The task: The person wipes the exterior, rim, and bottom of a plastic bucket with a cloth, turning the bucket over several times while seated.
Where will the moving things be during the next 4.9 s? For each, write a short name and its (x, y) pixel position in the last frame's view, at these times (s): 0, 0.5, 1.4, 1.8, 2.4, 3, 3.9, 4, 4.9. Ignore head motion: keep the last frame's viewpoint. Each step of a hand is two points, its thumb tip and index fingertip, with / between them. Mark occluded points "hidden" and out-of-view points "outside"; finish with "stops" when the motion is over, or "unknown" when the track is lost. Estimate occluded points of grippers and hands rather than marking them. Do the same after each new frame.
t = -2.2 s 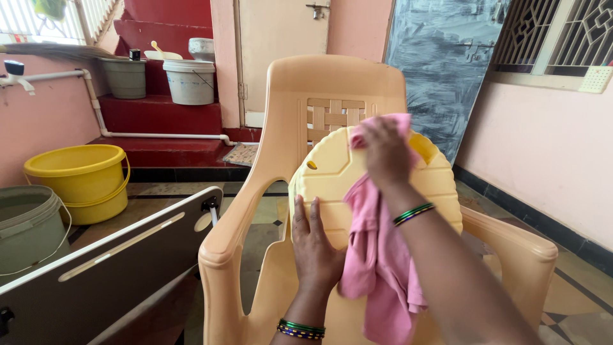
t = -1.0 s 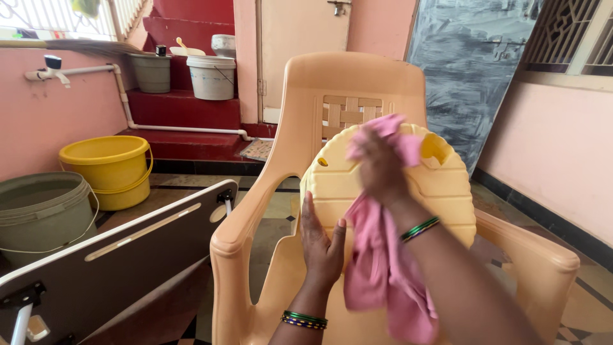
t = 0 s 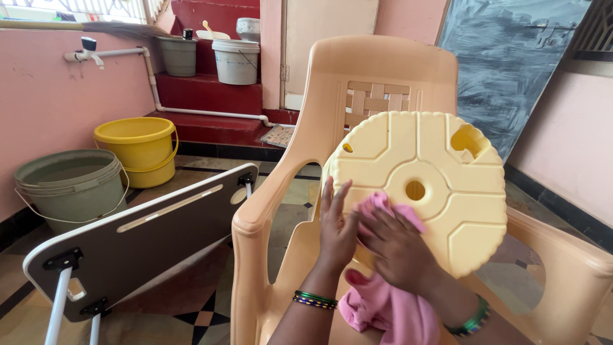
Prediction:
pink cloth: (388, 283) (413, 287) (434, 263) (431, 265) (427, 271) (439, 279) (439, 273) (446, 258) (450, 227)
left hand: (354, 204)/(349, 182) (374, 213)/(358, 181) (407, 244)/(399, 207) (405, 243)/(399, 205) (410, 236)/(397, 195) (408, 238)/(393, 198) stops
right hand: (376, 255)/(356, 228) (418, 261)/(397, 251) (433, 208)/(420, 200) (418, 198)/(410, 183) (409, 229)/(403, 199) (448, 236)/(431, 213) (440, 234)/(424, 210) (457, 204)/(446, 176) (448, 127)/(448, 105)

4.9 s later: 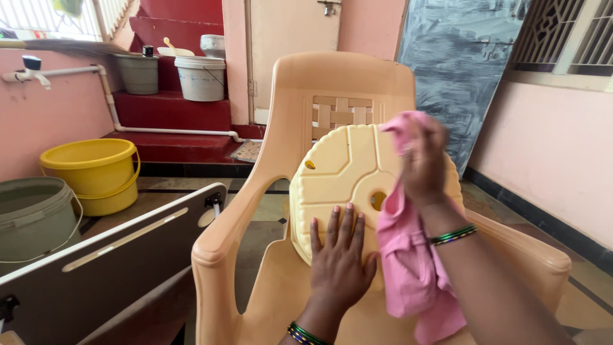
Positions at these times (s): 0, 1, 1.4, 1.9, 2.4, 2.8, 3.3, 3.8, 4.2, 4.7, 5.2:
cream plastic bucket-shaped stool with red flowers: (375, 200) (376, 204) (381, 216) (383, 225) (383, 244) (378, 243) (378, 244) (381, 243) (384, 237) (372, 233) (379, 235)
pink cloth: (414, 240) (413, 251) (421, 274) (436, 294) (482, 290) (486, 290) (500, 297) (487, 309) (464, 318) (381, 334) (371, 333)
left hand: (374, 254)/(356, 214) (373, 254)/(356, 214) (371, 248)/(358, 225) (328, 223)/(301, 200) (319, 233)/(296, 195) (309, 220)/(278, 196) (321, 233)/(267, 194) (314, 225)/(283, 197) (302, 230)/(284, 206) (284, 234)/(275, 218) (341, 244)/(326, 207)
right hand: (405, 141)/(403, 120) (429, 166)/(441, 135) (460, 212)/(480, 183) (475, 227)/(465, 222) (471, 224)/(459, 222) (458, 246)/(446, 249) (459, 270)/(449, 277) (477, 284)/(467, 291) (472, 288)/(461, 295) (373, 295)/(375, 306) (377, 286)/(366, 289)

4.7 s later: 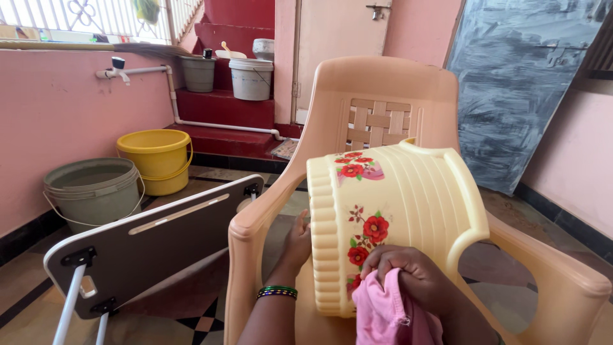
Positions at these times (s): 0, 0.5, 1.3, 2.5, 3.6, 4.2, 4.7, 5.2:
cream plastic bucket-shaped stool with red flowers: (395, 227) (397, 224) (390, 223) (393, 223) (400, 223) (406, 223) (415, 232) (415, 234)
pink cloth: (391, 311) (382, 310) (398, 278) (350, 293) (384, 299) (404, 303) (392, 324) (351, 307)
left hand: (314, 222)/(307, 207) (362, 229)/(351, 195) (315, 201)/(310, 198) (302, 203)/(318, 202) (326, 212)/(309, 198) (423, 267)/(406, 217) (380, 276)/(392, 251) (348, 218)/(329, 187)
right hand: (387, 277)/(388, 287) (393, 271)/(382, 272) (406, 224)/(408, 203) (344, 274)/(332, 247) (394, 257)/(383, 226) (423, 249)/(429, 232) (429, 240)/(487, 196) (427, 238)/(471, 198)

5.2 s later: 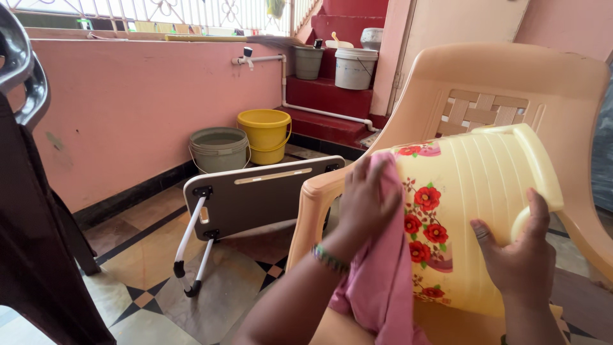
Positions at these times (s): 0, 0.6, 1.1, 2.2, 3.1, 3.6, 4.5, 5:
cream plastic bucket-shaped stool with red flowers: (462, 218) (468, 220) (464, 219) (461, 220) (463, 210) (465, 208) stops
pink cloth: (381, 264) (383, 257) (393, 278) (381, 262) (431, 275) (450, 256) (452, 282) (455, 281)
left hand: (394, 189)/(384, 160) (382, 160)/(385, 146) (406, 233)/(404, 204) (414, 183)/(405, 177) (482, 226)/(508, 205) (480, 158)/(490, 136) (523, 219)/(550, 199) (522, 212)/(547, 198)
right hand: (473, 224)/(534, 193) (478, 231)/(542, 197) (476, 231)/(541, 198) (472, 222)/(537, 196) (482, 230)/(570, 198) (492, 228)/(587, 202) (523, 226)/(581, 205) (522, 227)/(579, 205)

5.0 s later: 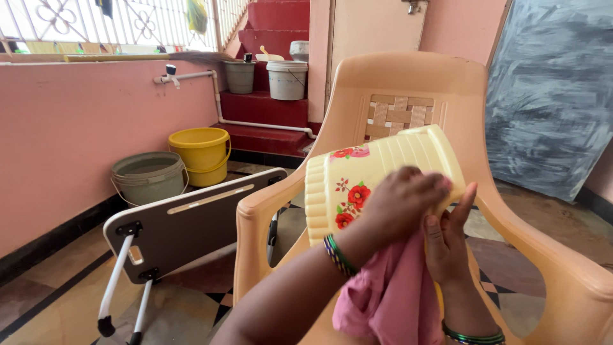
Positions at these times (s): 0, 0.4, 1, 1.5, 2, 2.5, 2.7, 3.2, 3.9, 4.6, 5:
cream plastic bucket-shaped stool with red flowers: (385, 203) (386, 201) (381, 207) (384, 208) (377, 213) (382, 217) (381, 216) (389, 210) (394, 214) (395, 217) (397, 210)
pink cloth: (388, 278) (379, 266) (383, 245) (389, 273) (366, 274) (379, 275) (382, 262) (405, 274) (383, 270) (350, 266) (394, 268)
left hand: (432, 202)/(448, 187) (412, 197)/(436, 191) (414, 152)/(430, 149) (425, 232)/(428, 196) (372, 221)/(366, 188) (404, 243)/(408, 213) (397, 188)/(388, 158) (421, 246)/(435, 223) (401, 228)/(412, 203) (329, 192)/(319, 172) (428, 255)/(428, 219)
right hand: (434, 216)/(474, 188) (432, 217)/(476, 187) (424, 217)/(468, 184) (463, 217)/(482, 186) (415, 260)/(405, 254) (435, 251)/(421, 222) (440, 266)/(420, 221) (448, 237)/(431, 214) (455, 235)/(440, 211) (451, 233)/(439, 207) (463, 229)/(457, 209)

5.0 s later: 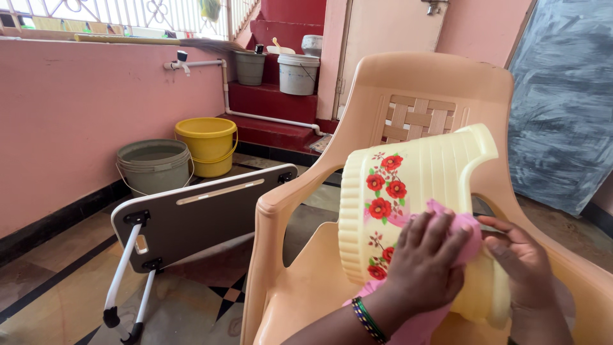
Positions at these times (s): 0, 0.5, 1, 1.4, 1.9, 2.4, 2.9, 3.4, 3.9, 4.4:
cream plastic bucket-shaped stool with red flowers: (420, 217) (417, 214) (425, 218) (431, 220) (424, 215) (428, 212) (428, 210) stops
pink cloth: (421, 278) (404, 272) (367, 262) (371, 261) (412, 264) (436, 276) (441, 279) (441, 278) (427, 299) (401, 265)
left hand: (459, 267)/(463, 229) (432, 235)/(416, 195) (353, 184)/(339, 175) (383, 197)/(370, 173) (440, 234)/(440, 196) (471, 246)/(491, 231) (471, 251)/(493, 237) (478, 247)/(491, 228) (459, 282)/(482, 277) (403, 213)/(397, 188)
right hand: (491, 241)/(483, 221) (478, 277)/(462, 259) (484, 250)/(470, 238) (491, 237)/(476, 227) (505, 235)/(473, 223) (510, 233)/(480, 213) (517, 231)/(481, 216) (522, 232)/(485, 215) (519, 234)/(484, 219) (474, 247)/(468, 224)

